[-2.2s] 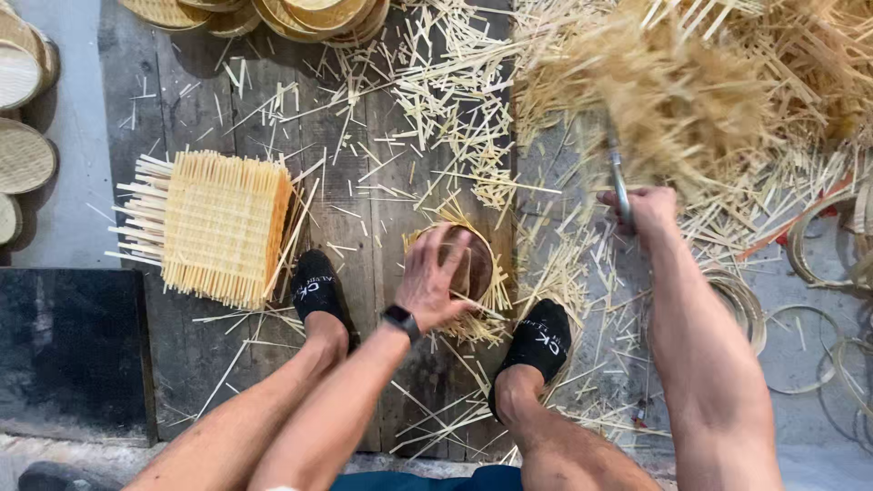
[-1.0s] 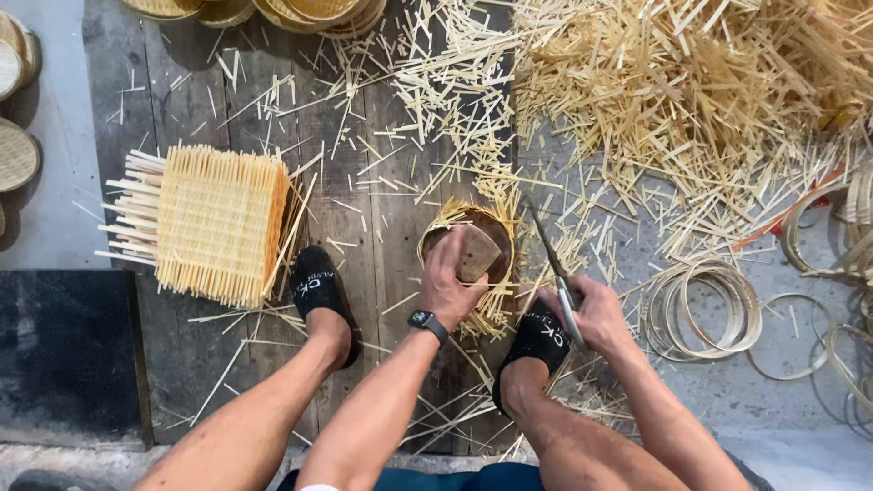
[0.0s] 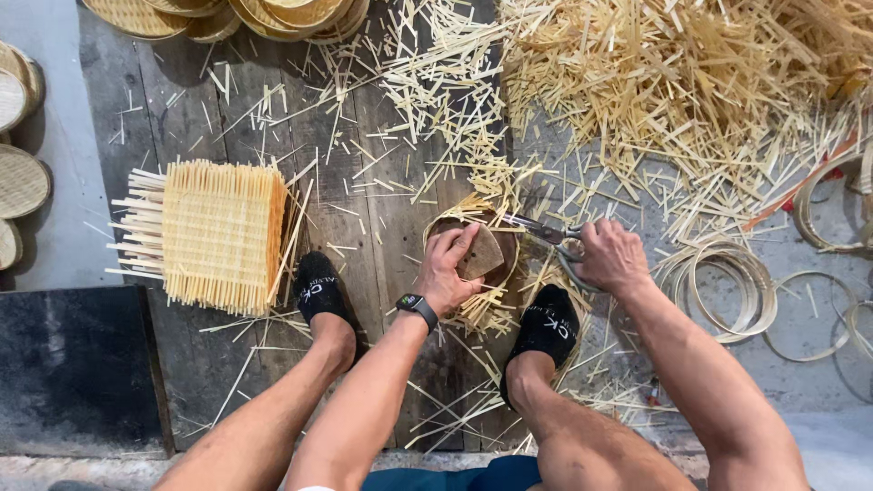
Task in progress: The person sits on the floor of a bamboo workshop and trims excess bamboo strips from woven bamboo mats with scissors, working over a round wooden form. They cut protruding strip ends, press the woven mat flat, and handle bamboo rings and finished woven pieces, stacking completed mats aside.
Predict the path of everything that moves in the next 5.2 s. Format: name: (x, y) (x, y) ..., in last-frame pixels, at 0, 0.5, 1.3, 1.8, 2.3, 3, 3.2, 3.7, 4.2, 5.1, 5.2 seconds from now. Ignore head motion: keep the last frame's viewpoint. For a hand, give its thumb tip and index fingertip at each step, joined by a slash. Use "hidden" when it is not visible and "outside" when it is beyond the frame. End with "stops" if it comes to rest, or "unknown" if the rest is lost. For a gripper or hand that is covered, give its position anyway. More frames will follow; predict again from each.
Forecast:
large metal scissors: (559, 240) (548, 238) (537, 236) (540, 243) (538, 238) (537, 240) (545, 239) (550, 245) (583, 234) (623, 216) (623, 216)
left hand: (477, 281)/(477, 224) (502, 272)/(476, 225) (472, 294)/(494, 249) (485, 279)/(460, 223) (476, 280)/(471, 223) (491, 277)/(485, 232) (486, 282)/(469, 225) (488, 290)/(477, 227) (485, 296)/(482, 235) (453, 218)/(442, 210) (430, 232)/(423, 228)
right hand: (569, 250)/(590, 233) (552, 249)/(577, 230) (544, 249)/(573, 222) (549, 248)/(569, 216) (559, 239)/(573, 231) (548, 252)/(575, 228) (560, 244)/(577, 234) (558, 253)/(580, 231) (584, 243)/(604, 240) (510, 260)/(516, 258) (510, 270)/(511, 271)

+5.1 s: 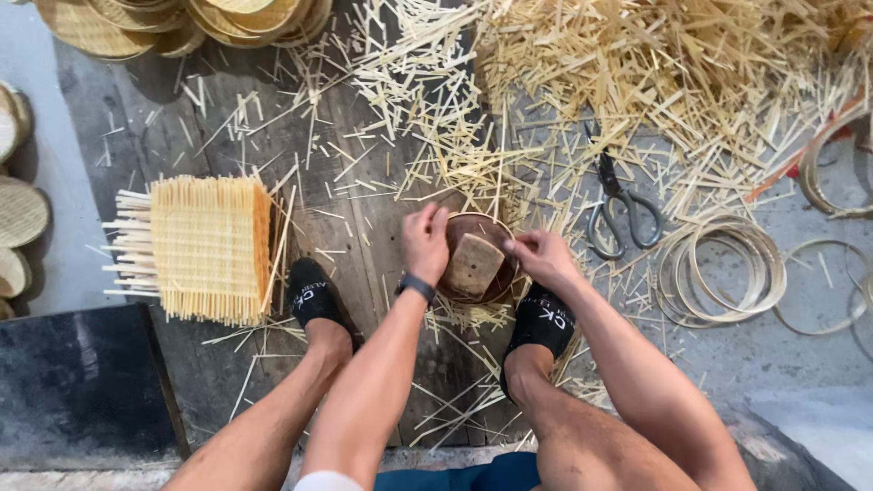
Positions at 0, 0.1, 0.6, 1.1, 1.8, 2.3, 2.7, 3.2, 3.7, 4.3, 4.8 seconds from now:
round wooden form: (475, 261) (472, 258) (477, 252) (480, 240) (501, 246) (555, 251) (534, 254) (483, 238) (478, 233) hidden hidden
round woven bamboo tray: (475, 258) (472, 256) (478, 254) (479, 243) (495, 211) (368, 135) outside outside outside hidden hidden
woven bamboo mat: (207, 248) (207, 248) (207, 248) (207, 248) (207, 248) (207, 248) (207, 248) (207, 248) (215, 246) (441, 249) (452, 249)
left hand: (446, 211)/(435, 204) (425, 227)/(418, 223) (436, 247)/(437, 242) (463, 273)/(466, 270) (479, 225)/(477, 206) (286, 116)/(321, 108) (401, 162)/(414, 151) (443, 216)/(436, 207) (290, 242)/(258, 234) (450, 304)/(463, 275) (411, 250)/(403, 238)
right hand: (508, 249)/(515, 246) (508, 259)/(510, 260) (512, 254)/(508, 254) (512, 260)/(508, 265) (505, 242)/(502, 233) (580, 252)/(556, 241) (559, 257)/(537, 249) (512, 232)/(503, 225) (542, 246)/(530, 250) (526, 223)/(516, 221) (511, 241)/(514, 222)

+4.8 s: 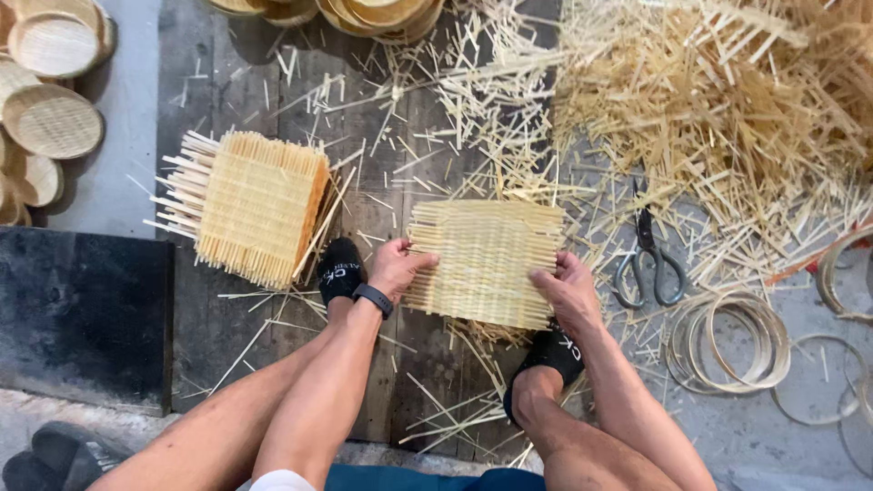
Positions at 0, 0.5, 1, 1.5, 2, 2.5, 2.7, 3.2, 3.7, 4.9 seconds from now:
thin bamboo ring: hidden hidden (736, 326) (602, 267) (540, 365) (519, 238) (511, 246) (500, 261) (493, 244) (488, 246)
left hand: (435, 256)/(428, 244) (407, 249)/(393, 230) (358, 202)/(341, 188) (520, 211)/(553, 214) (505, 206)/(519, 286) (438, 178)/(476, 190) (438, 181)/(466, 195) (446, 185)/(438, 214) (443, 209)/(442, 206) (446, 233)/(440, 227)
right hand: (533, 271)/(538, 254) (563, 262)/(570, 255) (686, 329)/(690, 325) (684, 264)/(695, 234) (535, 296)/(529, 285) (601, 191)/(576, 191) (602, 195)/(567, 213) (573, 211)/(581, 257) (545, 235)/(551, 230) (531, 240)/(540, 233)

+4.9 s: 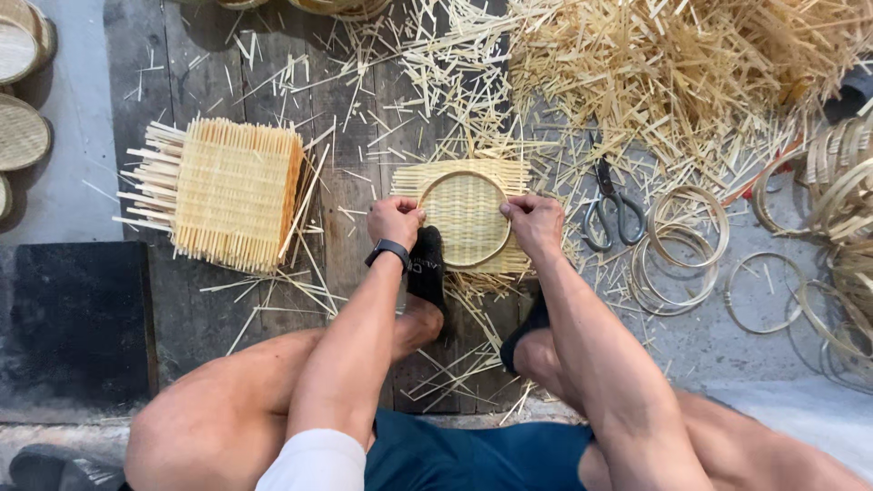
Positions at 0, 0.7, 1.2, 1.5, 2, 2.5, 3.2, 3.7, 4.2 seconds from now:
large metal scissors: (610, 199) (610, 199) (610, 199) (610, 199) (610, 199) (605, 205) (562, 244) (547, 229) (532, 225)
round wooden form: hidden hidden hidden hidden hidden (454, 224) (474, 221) (480, 229) (478, 236)
woven bamboo mat: (462, 215) (462, 214) (476, 205) (466, 212) (469, 206) (475, 221) (481, 201) (492, 209) (494, 215)
thin bamboo ring: (464, 218) (464, 225) (477, 230) (470, 238) (467, 210) (454, 224) (470, 221) (478, 227) (474, 234)
left hand: (423, 210)/(416, 205) (437, 198)/(435, 193) (464, 186)/(463, 187) (460, 190)/(457, 196) (465, 197)/(457, 178) (444, 258)/(429, 225) (484, 246)/(461, 194) (485, 255)/(477, 199) (460, 260)/(488, 210)
right hand: (504, 206)/(511, 200) (466, 248)/(473, 199) (448, 278)/(450, 229) (476, 198)/(474, 191) (602, 168)/(602, 154) (590, 237)/(612, 213) (554, 266)/(582, 255) (554, 245)/(576, 226) (548, 237)/(564, 219)

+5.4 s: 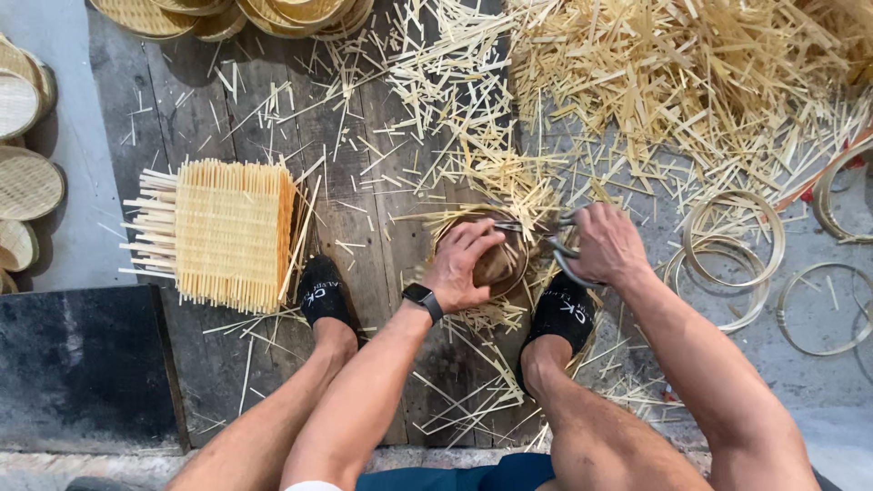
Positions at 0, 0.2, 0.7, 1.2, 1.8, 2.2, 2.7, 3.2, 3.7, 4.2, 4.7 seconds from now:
large metal scissors: (552, 236) (554, 233) (558, 233) (553, 234) (539, 234) (540, 235) (541, 241) (553, 243) (621, 220) stops
left hand: (486, 288)/(500, 236) (480, 294)/(489, 235) (486, 277)/(475, 221) (471, 284)/(489, 233) (491, 270)/(457, 219) (488, 273)/(466, 220) (475, 286)/(485, 231) (484, 286)/(479, 222) (463, 216)/(460, 215) (458, 210)/(452, 205) (444, 251)/(438, 246)
right hand: (563, 249)/(585, 221) (572, 239)/(585, 225) (570, 247)/(588, 226) (570, 247)/(591, 228) (551, 252)/(578, 222) (551, 254)/(573, 223) (556, 250)/(572, 221) (573, 250)/(582, 233) (558, 250)/(570, 232) (517, 255)/(529, 247) (523, 258)/(523, 261)

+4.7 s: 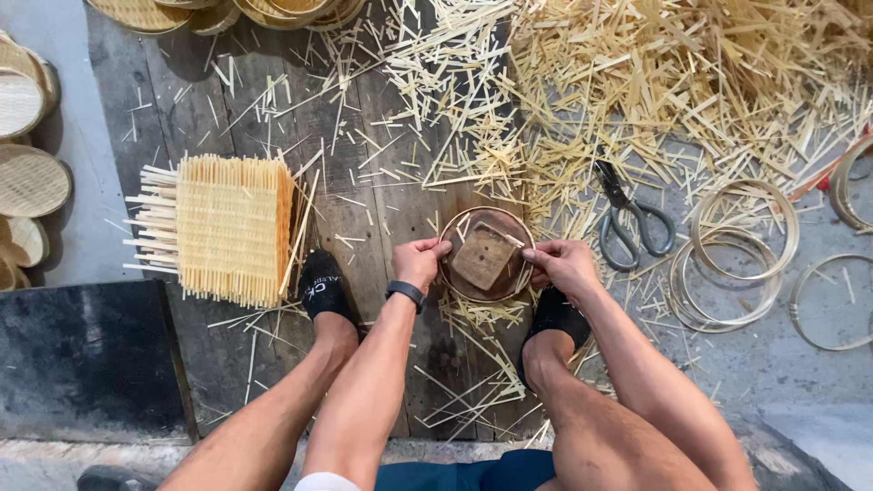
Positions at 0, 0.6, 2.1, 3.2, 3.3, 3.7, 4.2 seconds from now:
round wooden form: (484, 255) (484, 242) (522, 248) (489, 233) (489, 233) (489, 233) hidden
woven bamboo mat: (231, 229) (231, 229) (231, 229) (250, 192) (264, 205) (276, 216) (276, 216)
woven bamboo mat: hidden hidden hidden (217, 234) (217, 234) (251, 174) (488, 241)
left hand: (447, 243)/(442, 238) (463, 260)/(464, 258) (487, 228)/(494, 238) (280, 214)/(273, 205) (301, 216)/(293, 210) (240, 204)/(238, 205) (486, 307)/(484, 283)
right hand: (527, 250)/(527, 253) (523, 255)/(519, 266) (552, 249)/(527, 228) (555, 235)/(543, 241) (556, 235)/(543, 241) (563, 231)/(545, 238) (535, 236)/(535, 221)

